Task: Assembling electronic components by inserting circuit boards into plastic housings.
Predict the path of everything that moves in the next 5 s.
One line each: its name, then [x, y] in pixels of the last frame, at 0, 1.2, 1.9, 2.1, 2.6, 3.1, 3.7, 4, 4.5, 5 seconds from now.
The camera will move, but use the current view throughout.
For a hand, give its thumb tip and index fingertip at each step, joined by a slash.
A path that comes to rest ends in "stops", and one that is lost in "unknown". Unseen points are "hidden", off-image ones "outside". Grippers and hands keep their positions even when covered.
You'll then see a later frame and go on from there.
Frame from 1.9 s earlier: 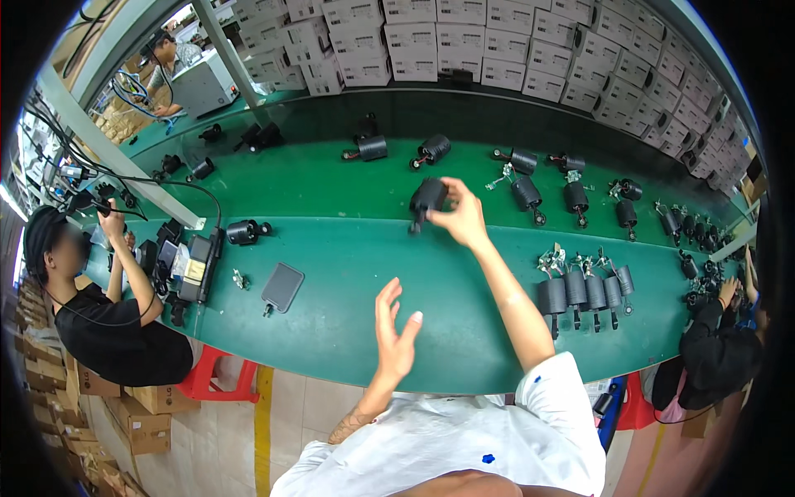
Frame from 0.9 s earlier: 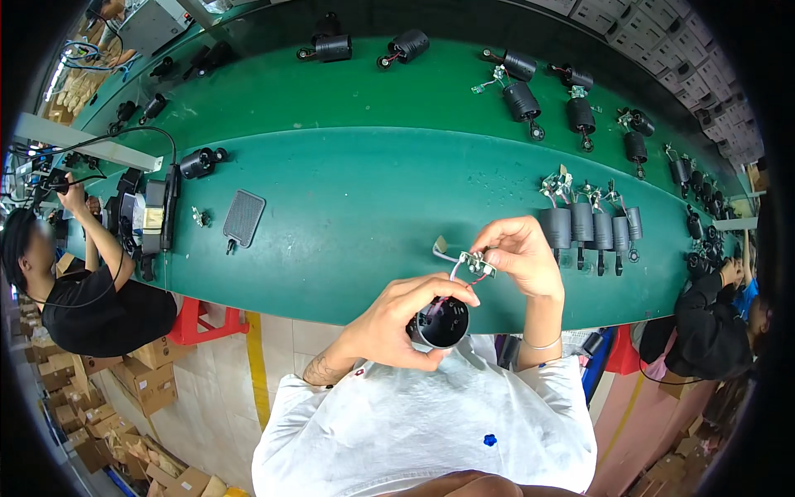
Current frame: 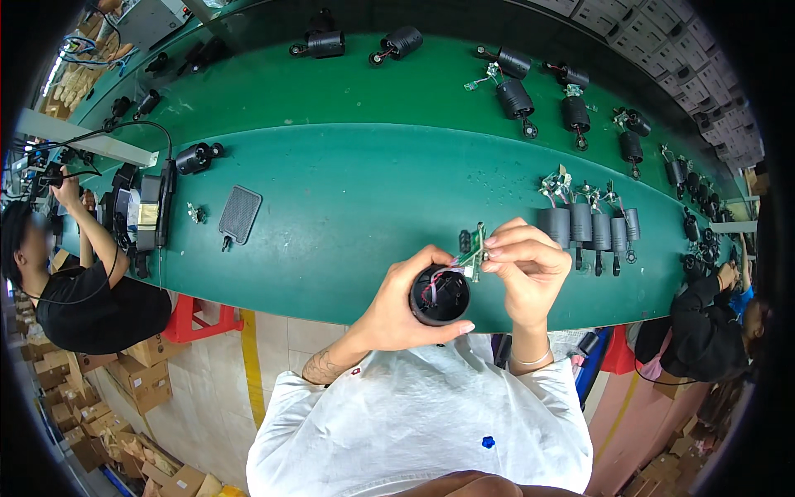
black cylindrical housing with wired circuit board: [440, 294] [443, 286] [449, 285] [451, 286] [453, 291] [457, 285] [464, 285] [453, 277] [479, 304] [470, 331]
left hand: [466, 322]/[456, 271] [469, 284]/[452, 248] [475, 290]/[457, 250] [474, 285]/[457, 248] [476, 274]/[460, 249] [484, 272]/[463, 248] [490, 276]/[467, 246] [480, 270]/[459, 238] [494, 337]/[500, 287] [472, 393]/[507, 315]
right hand: [479, 264]/[487, 260] [467, 287]/[456, 281] [464, 295]/[456, 296] [467, 298]/[460, 298] [466, 300]/[454, 301] unknown

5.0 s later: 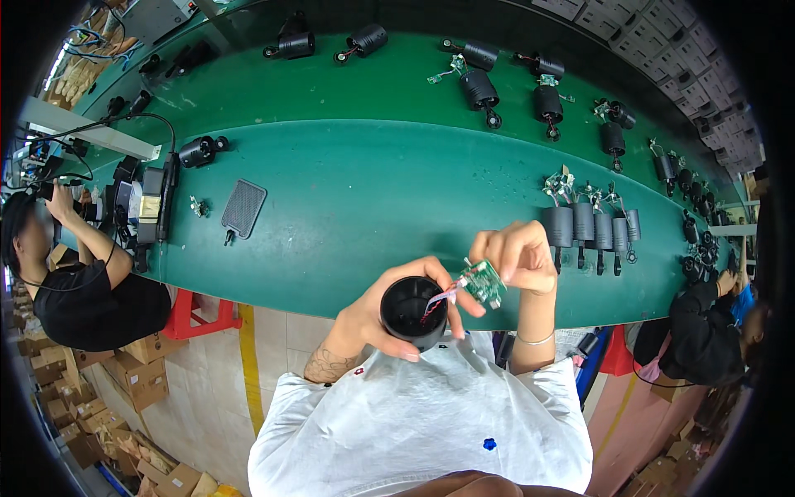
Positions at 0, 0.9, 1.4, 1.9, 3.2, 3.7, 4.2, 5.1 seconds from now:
black cylindrical housing with wired circuit board: [414, 311] [436, 288] [450, 282] [453, 283] [469, 294] [478, 295] stops
left hand: [412, 372]/[452, 297] [462, 310]/[450, 261] [475, 297]/[460, 250] [474, 298]/[462, 251] [489, 283]/[485, 255] [498, 282]/[491, 254] [500, 277]/[489, 257] unknown
right hand: [506, 287]/[513, 284] [482, 249]/[486, 239] [477, 287]/[469, 279] [477, 294]/[465, 293] [485, 305]/[474, 306] [490, 303]/[483, 302] [487, 301]/[482, 296] [492, 297]/[491, 297]

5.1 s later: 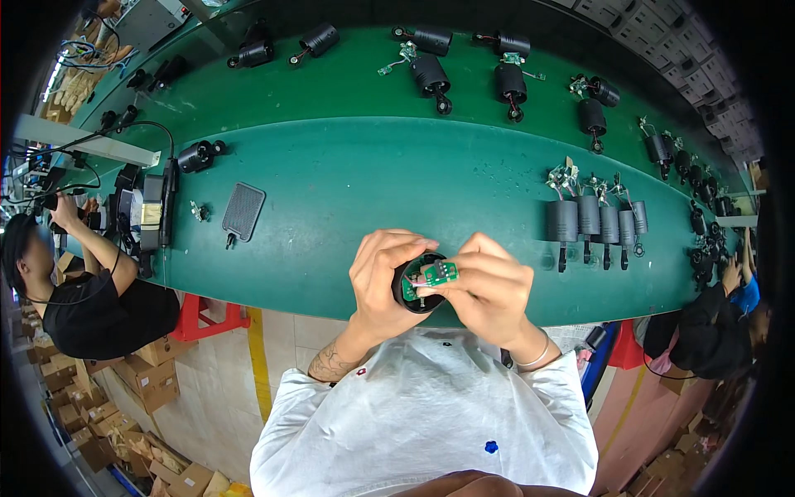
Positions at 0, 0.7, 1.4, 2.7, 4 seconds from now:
black cylindrical housing with wired circuit board: [421, 282] [430, 289] [434, 284] [452, 285] [464, 290]
right hand: [434, 281]/[429, 281] [427, 295]/[420, 253] [429, 299]/[422, 255] [451, 303]/[460, 291] [457, 303]/[461, 294]

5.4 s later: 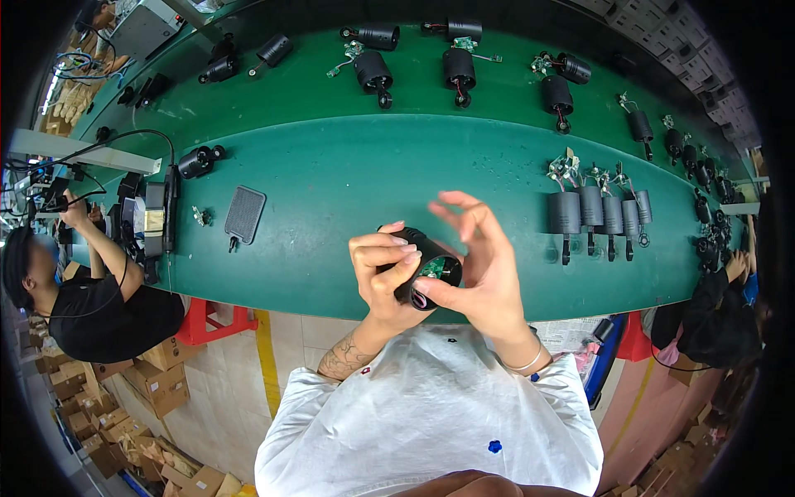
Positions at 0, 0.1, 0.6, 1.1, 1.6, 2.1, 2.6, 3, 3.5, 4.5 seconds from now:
black cylindrical housing with wired circuit board: [425, 267] [428, 268] [433, 270] [450, 266] [501, 151] [471, 59] stops
black cylindrical housing with wired circuit board: [460, 68] [460, 68] [460, 68] [460, 68] [460, 68] [460, 68] [434, 55] [389, 63] [373, 62] [564, 209]
black cylindrical housing with wired circuit board: [373, 71] [373, 71] [373, 71] [373, 71] [373, 71] [373, 71] [373, 71] [373, 71] [328, 76] [540, 231]
left hand: [444, 260]/[420, 256] [445, 260]/[425, 258] [447, 264]/[421, 252] [456, 263]/[427, 241] outside outside outside outside outside [395, 257]/[382, 237]
right hand: [420, 285]/[434, 244] [423, 285]/[440, 229] [413, 296]/[428, 222] [426, 287]/[434, 217] [519, 146]/[491, 149] [454, 103]/[459, 89] [423, 88]/[419, 79] [354, 100]/[371, 102] [315, 102]/[340, 103] [575, 256]/[582, 246]

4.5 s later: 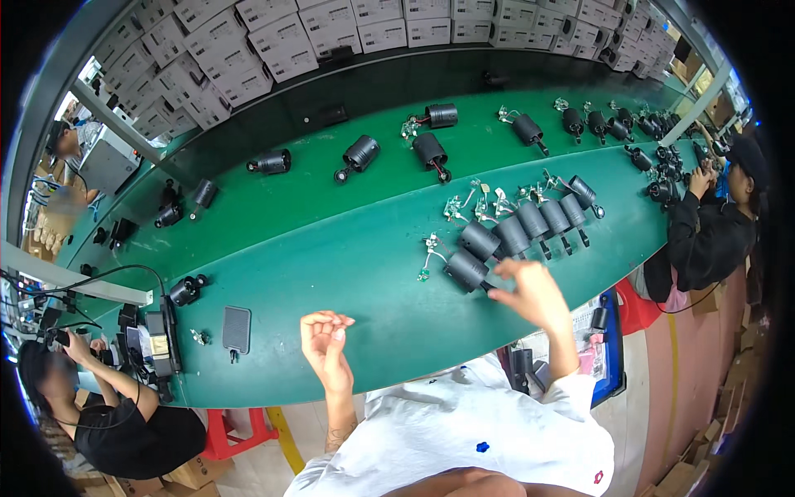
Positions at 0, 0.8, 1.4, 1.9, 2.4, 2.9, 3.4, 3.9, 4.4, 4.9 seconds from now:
black cylindrical housing with wired circuit board: [440, 116] [380, 313] [410, 378] [413, 382] [398, 358] [395, 353] [400, 358] [396, 359] stops
left hand: [339, 331]/[326, 319] [381, 324]/[373, 287] [406, 417]/[428, 359] [412, 417]/[426, 360] [420, 378]/[393, 336] [408, 364]/[386, 328] [406, 360]/[385, 334] [399, 356]/[379, 335] [394, 356]/[376, 336] [389, 355]/[372, 334]
right hand: [499, 278]/[503, 267] [419, 343]/[418, 336] [407, 319]/[388, 313] [408, 329]/[399, 322] [406, 331]/[406, 321] [400, 346]/[391, 346] [394, 369]/[387, 369] [390, 367]/[375, 373] [389, 368]/[372, 375] [382, 369]/[366, 371]

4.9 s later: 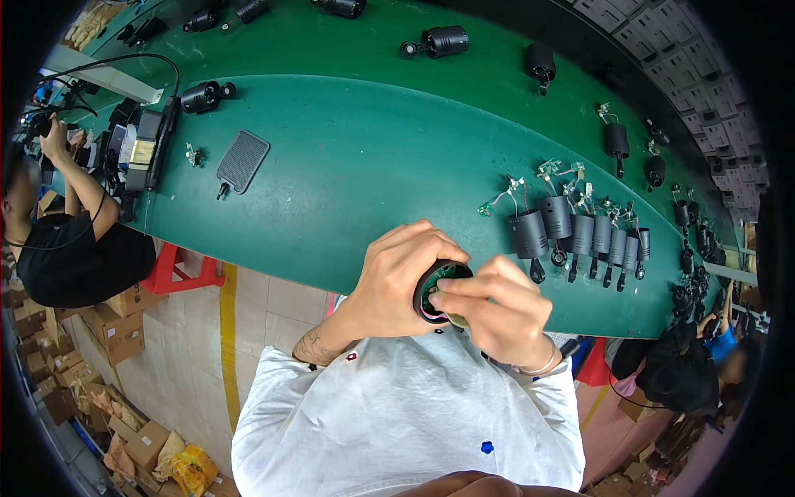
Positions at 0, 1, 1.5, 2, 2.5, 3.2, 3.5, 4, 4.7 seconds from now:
black cylindrical housing with wired circuit board: [443, 291] [444, 276] [437, 270] [435, 293] [430, 269] [437, 268] [436, 270] [434, 274] [432, 268]
left hand: [454, 288]/[461, 260] [459, 283]/[464, 243] [451, 275]/[455, 240] [448, 323]/[466, 275] [451, 316]/[464, 258] [451, 288]/[454, 240] [455, 284]/[458, 243] [452, 277]/[454, 246] [449, 278]/[451, 240]
right hand: [449, 304]/[437, 301] [477, 327]/[481, 324] [507, 270]/[531, 273] [479, 239]/[493, 257] [490, 255]/[486, 231] [471, 282]/[458, 277] [456, 290]/[442, 285] [448, 288]/[432, 289] [443, 274]/[433, 264]

